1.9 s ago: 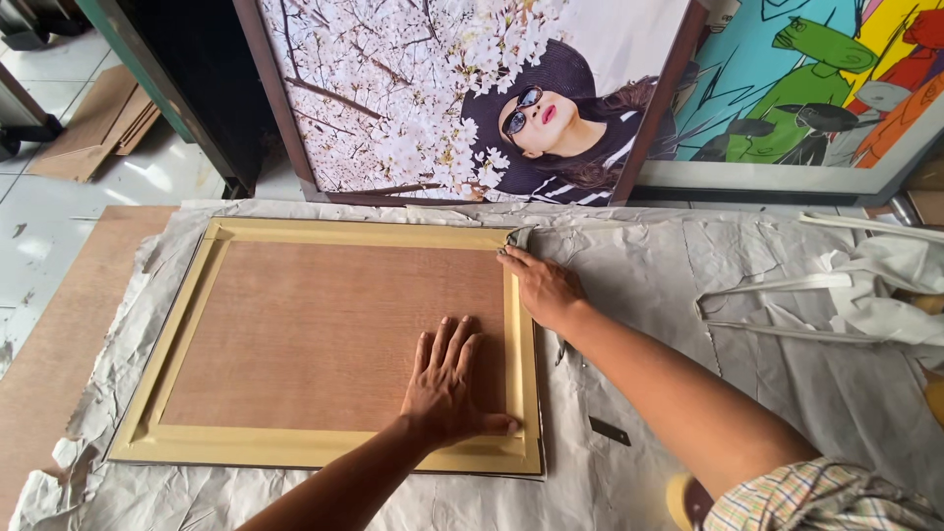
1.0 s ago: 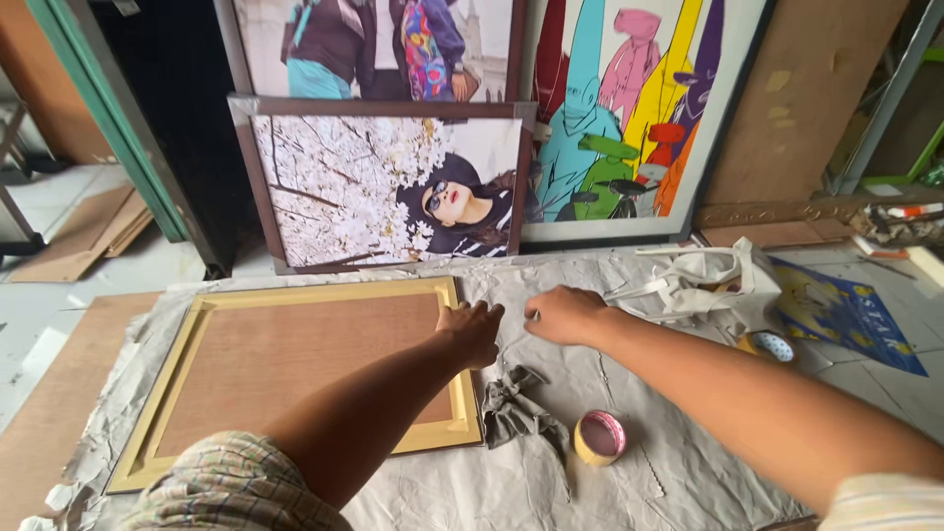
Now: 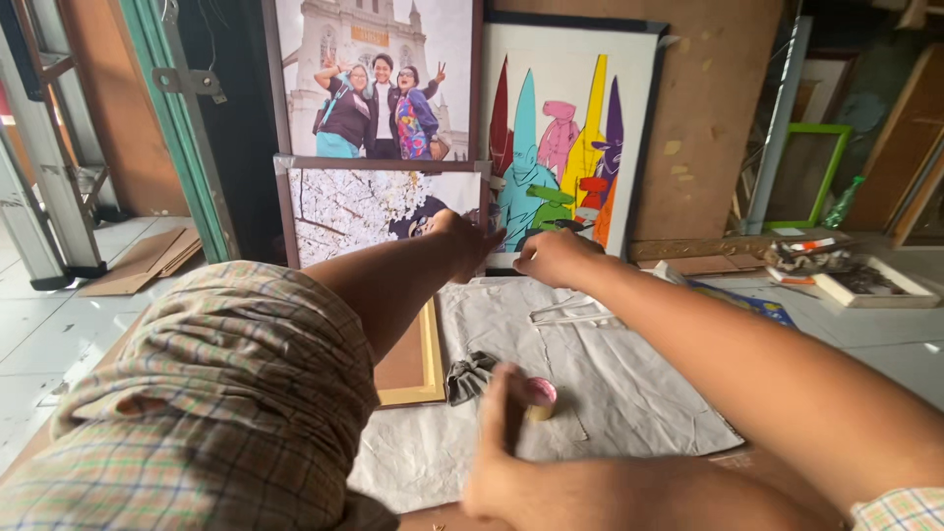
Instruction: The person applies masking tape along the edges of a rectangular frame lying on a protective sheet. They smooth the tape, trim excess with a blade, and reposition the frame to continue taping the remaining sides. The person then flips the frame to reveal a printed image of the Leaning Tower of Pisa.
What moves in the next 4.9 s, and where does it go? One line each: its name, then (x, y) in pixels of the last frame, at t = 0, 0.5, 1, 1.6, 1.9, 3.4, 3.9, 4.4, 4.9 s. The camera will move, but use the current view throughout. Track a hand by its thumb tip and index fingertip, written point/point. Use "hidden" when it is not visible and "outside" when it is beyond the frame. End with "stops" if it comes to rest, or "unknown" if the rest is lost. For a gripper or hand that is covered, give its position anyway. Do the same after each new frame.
grey rag: (470, 378) (470, 378) (470, 378) (470, 378) (470, 378) (483, 384) (465, 342) (448, 314) (465, 378)
left hand: (461, 264)/(501, 228) (468, 246)/(494, 211) (454, 285)/(476, 265) (369, 383)/(365, 342) (401, 414)/(403, 374) (419, 412)/(422, 378) (397, 377)/(395, 355) (396, 382)/(392, 359) (392, 406)/(395, 394)
right hand: (514, 262)/(522, 261) (495, 211)/(502, 229) (475, 271)/(476, 279) (392, 348)/(393, 346) (413, 372)/(411, 370) (450, 387)/(437, 385) (439, 347)/(429, 336) (426, 317)/(422, 312) (433, 390)/(439, 374)

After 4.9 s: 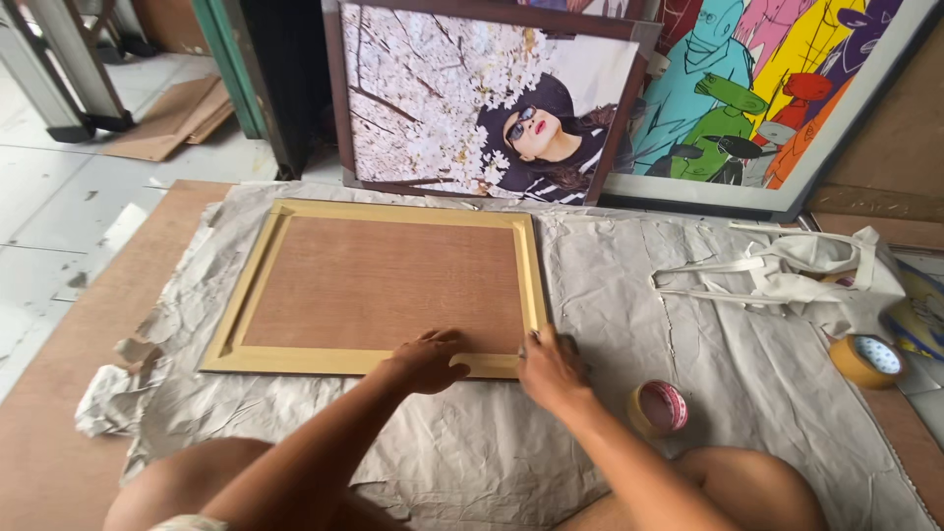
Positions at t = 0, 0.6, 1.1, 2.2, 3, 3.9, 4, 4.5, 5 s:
picture frame with plywood back and Pisa print: (386, 285) (386, 285) (386, 285) (398, 273) (381, 157) (471, 223) (472, 226) (536, 212) (566, 89)
grey rag: (572, 361) (638, 382) stops
left hand: (468, 369)/(472, 348) (429, 321)/(401, 340) (381, 294)/(365, 294) (326, 339)/(337, 361) (246, 200)/(267, 214) (338, 229)/(366, 260) (340, 232)/(367, 266) (465, 179)/(429, 162) (617, 23)/(571, 28)
right hand: (523, 361)/(531, 337) (442, 394)/(432, 347) (430, 368)/(420, 353) (428, 377)/(404, 329) (419, 173)/(419, 165) (609, 209)/(607, 221) (596, 212)/(598, 218) (622, 122)/(617, 133) (619, 113)/(587, 117)

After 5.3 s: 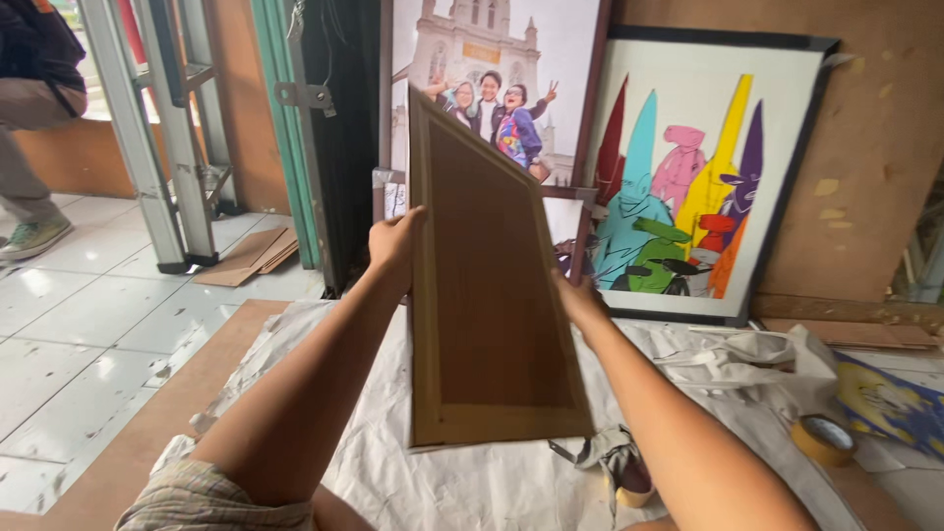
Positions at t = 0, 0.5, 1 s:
picture frame with plywood back and Pisa print: (490, 288) (446, 302) (440, 346)
left hand: (422, 216)/(423, 225) (433, 229)/(415, 197) (316, 338)/(299, 384)
right hand: (549, 270)/(569, 280) (522, 313)/(516, 353) (494, 407)/(467, 436)

